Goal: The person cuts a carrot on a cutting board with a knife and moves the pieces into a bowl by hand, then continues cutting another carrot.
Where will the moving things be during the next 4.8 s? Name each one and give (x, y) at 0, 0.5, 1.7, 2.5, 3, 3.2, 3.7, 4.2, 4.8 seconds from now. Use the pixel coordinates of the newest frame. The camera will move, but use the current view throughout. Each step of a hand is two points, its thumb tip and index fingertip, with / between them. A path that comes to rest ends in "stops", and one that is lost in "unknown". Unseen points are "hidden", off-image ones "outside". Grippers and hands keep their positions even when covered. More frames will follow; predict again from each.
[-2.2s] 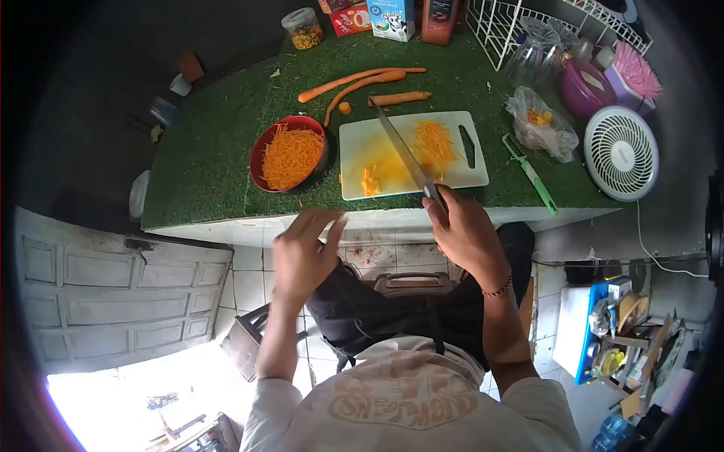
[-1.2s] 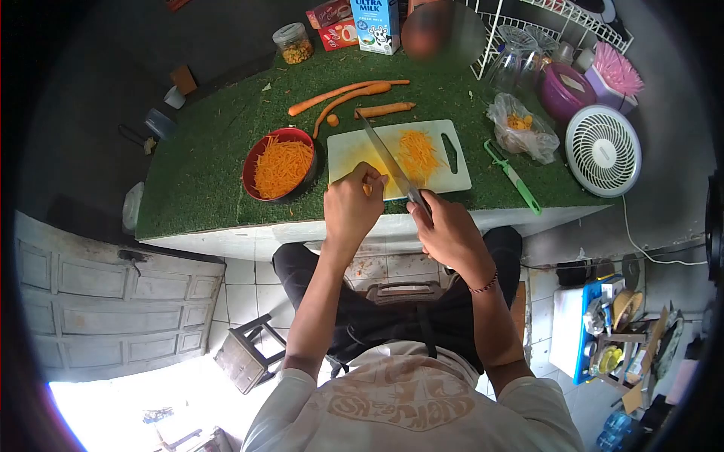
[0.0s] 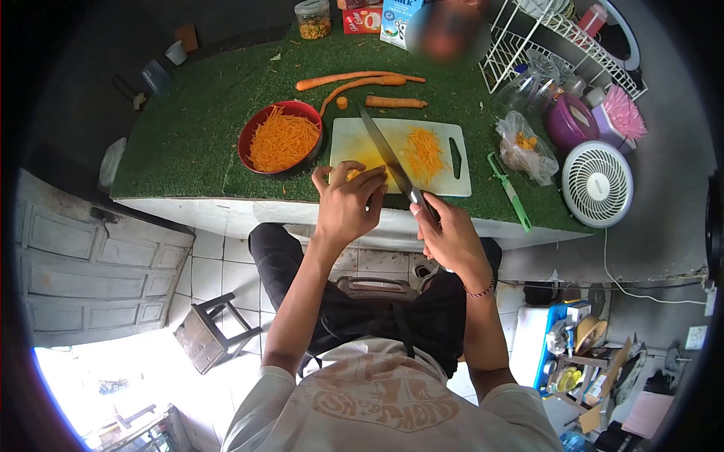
right hand: (412, 207)/(415, 212) (409, 210)/(412, 213) (409, 213)/(415, 215) (394, 203)/(407, 201) (408, 212)/(413, 220) (409, 213)/(413, 219) (402, 216)/(408, 220) (409, 214)/(414, 218) (415, 218)/(421, 222)

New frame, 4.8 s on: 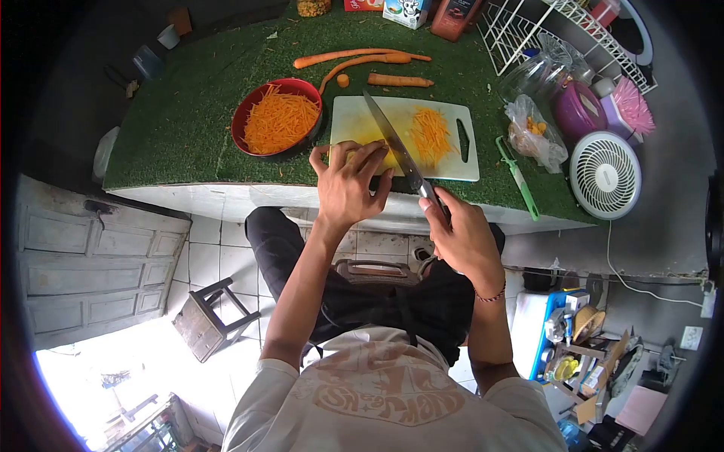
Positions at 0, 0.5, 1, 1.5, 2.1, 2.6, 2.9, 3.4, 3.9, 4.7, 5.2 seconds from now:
kitchen knife: (399, 151) (401, 147) (398, 150) (398, 141) (399, 151) (421, 145) (421, 145) (421, 147) (418, 150) (406, 143) (405, 145)
carrot slice: hidden hidden hidden hidden hidden (367, 160) (365, 163) (383, 161) (391, 150) stops
left hand: (385, 172)/(385, 151) (384, 172)/(386, 152) (383, 174)/(386, 155) (387, 171)/(387, 150) (382, 170)/(378, 148) (363, 169)/(369, 158) (361, 169)/(366, 159) (386, 162)/(390, 158) (389, 159)/(394, 151) (390, 172)/(395, 155) (390, 172)/(393, 157)
right hand: (422, 203)/(427, 207) (421, 200)/(425, 204) (407, 206)/(420, 202) (409, 184)/(415, 194) (414, 207)/(423, 199) (433, 195)/(443, 198) (431, 197)/(441, 198) (428, 198)/(438, 196) (431, 196)/(439, 199) (422, 191)/(430, 191) (418, 197)/(428, 193)

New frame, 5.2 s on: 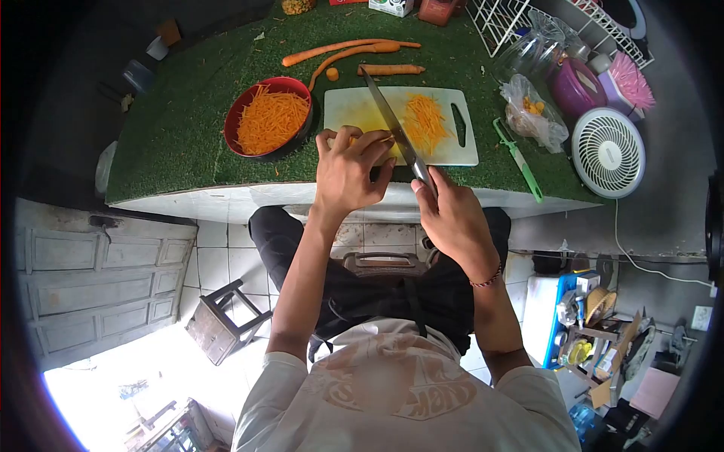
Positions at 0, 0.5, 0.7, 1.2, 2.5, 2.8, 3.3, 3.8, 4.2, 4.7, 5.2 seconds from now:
kitchen knife: (398, 133) (391, 121) (396, 120) (397, 133) (396, 126) (397, 135) (393, 125) (403, 140) (396, 143) (417, 133) (416, 130)
left hand: (386, 162)/(388, 147) (386, 162)/(388, 146) (386, 161)/(388, 144) (387, 162)/(385, 147) (386, 163)/(387, 145) (385, 163)/(385, 147) (387, 165)/(387, 145) (387, 162)/(386, 142) (379, 160)/(379, 144) (357, 162)/(363, 146) (357, 159)/(361, 147)
right hand: (415, 185)/(426, 181) (402, 166)/(416, 163) (410, 170)/(419, 171) (407, 182)/(422, 179) (405, 172)/(421, 175) (408, 185)/(426, 183) (400, 169)/(420, 171) (421, 188)/(434, 186) (414, 189)/(429, 187) (427, 178)/(439, 188) (425, 180)/(440, 187)

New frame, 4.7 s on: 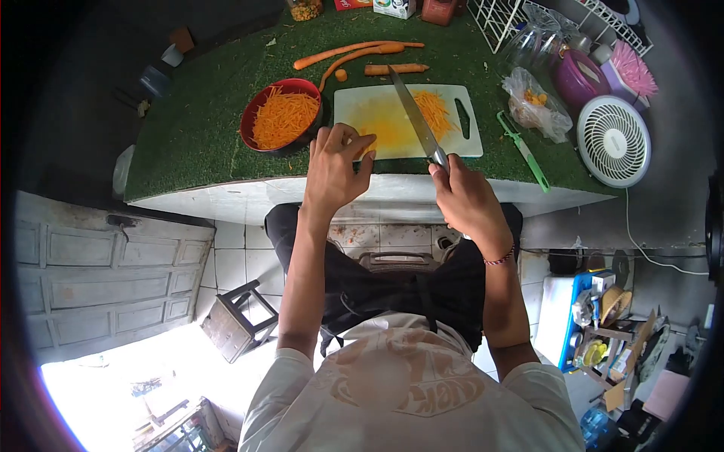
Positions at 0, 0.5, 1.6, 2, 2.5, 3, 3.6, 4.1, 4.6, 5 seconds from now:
kitchen knife: (421, 127) (420, 123) (415, 129) (411, 130) (409, 131) (407, 133) (410, 120) (405, 129) (404, 116) (405, 127)
carrot slice: (365, 151) (369, 148) (399, 141) stops
left hand: (366, 156)/(371, 140) (366, 153)/(369, 141) (395, 155)/(397, 139) (402, 163)/(404, 146) stops
right hand: (432, 169)/(445, 179) (430, 170)/(445, 177) (435, 176)/(446, 173) (436, 177)/(445, 174) (438, 178)/(448, 178) (437, 175)/(448, 176) (436, 164)/(445, 171) (432, 170)/(444, 169) (426, 161)/(437, 166) (431, 170)/(445, 172)

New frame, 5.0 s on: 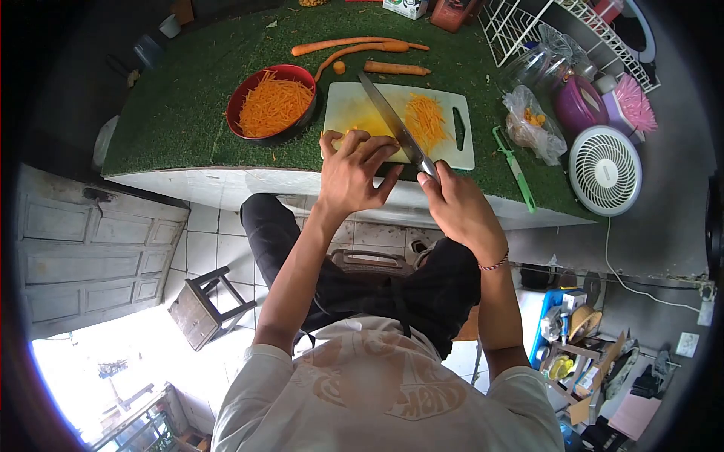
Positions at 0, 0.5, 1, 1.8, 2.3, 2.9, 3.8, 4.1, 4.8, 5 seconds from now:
kitchen knife: (400, 131) (398, 117) (400, 131) (402, 132) (395, 125) (404, 116) (398, 119) (408, 120) stops
left hand: (395, 168)/(395, 150) (394, 168)/(393, 151) (394, 168)/(395, 149) (395, 167)/(394, 150) (393, 168)/(393, 154) (395, 166)/(393, 147) (390, 167)/(389, 152) (348, 156)/(354, 143) (353, 155)/(351, 141) (355, 154)/(357, 141)
right hand: (421, 179)/(435, 181) (410, 170)/(424, 172) (413, 182)/(430, 183) (414, 182)/(428, 186) (405, 168)/(422, 174) (413, 161)/(423, 173) (410, 166)/(419, 178) (420, 157)/(427, 173) (416, 164)/(431, 168) (415, 167)/(429, 170)

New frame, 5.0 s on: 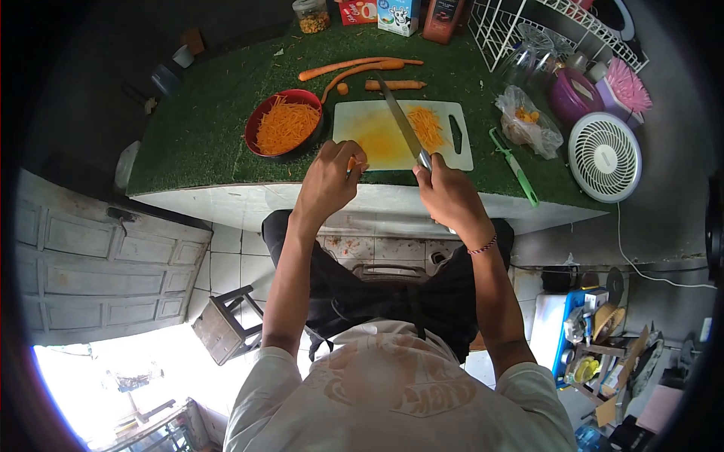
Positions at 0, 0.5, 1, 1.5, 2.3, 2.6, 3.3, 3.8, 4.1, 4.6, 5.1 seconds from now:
kitchen knife: (406, 129) (404, 128) (398, 141) (394, 142) (391, 142) (389, 140) (392, 143) (385, 141) (391, 131) (389, 139) (384, 137)
carrot slice: (354, 164) (391, 150) (384, 155) stops
left hand: (361, 165)/(362, 153) (386, 156)/(394, 149) (386, 170)/(384, 158) stops
right hand: (416, 172)/(430, 174) (415, 172)/(431, 172) (416, 176)/(430, 181) (412, 183)/(426, 187) (407, 189)/(423, 188) (404, 177)/(423, 180) (407, 188)/(425, 188) (400, 180)/(419, 185) (404, 168)/(417, 179) (407, 185)/(422, 188) (400, 179)/(418, 179)

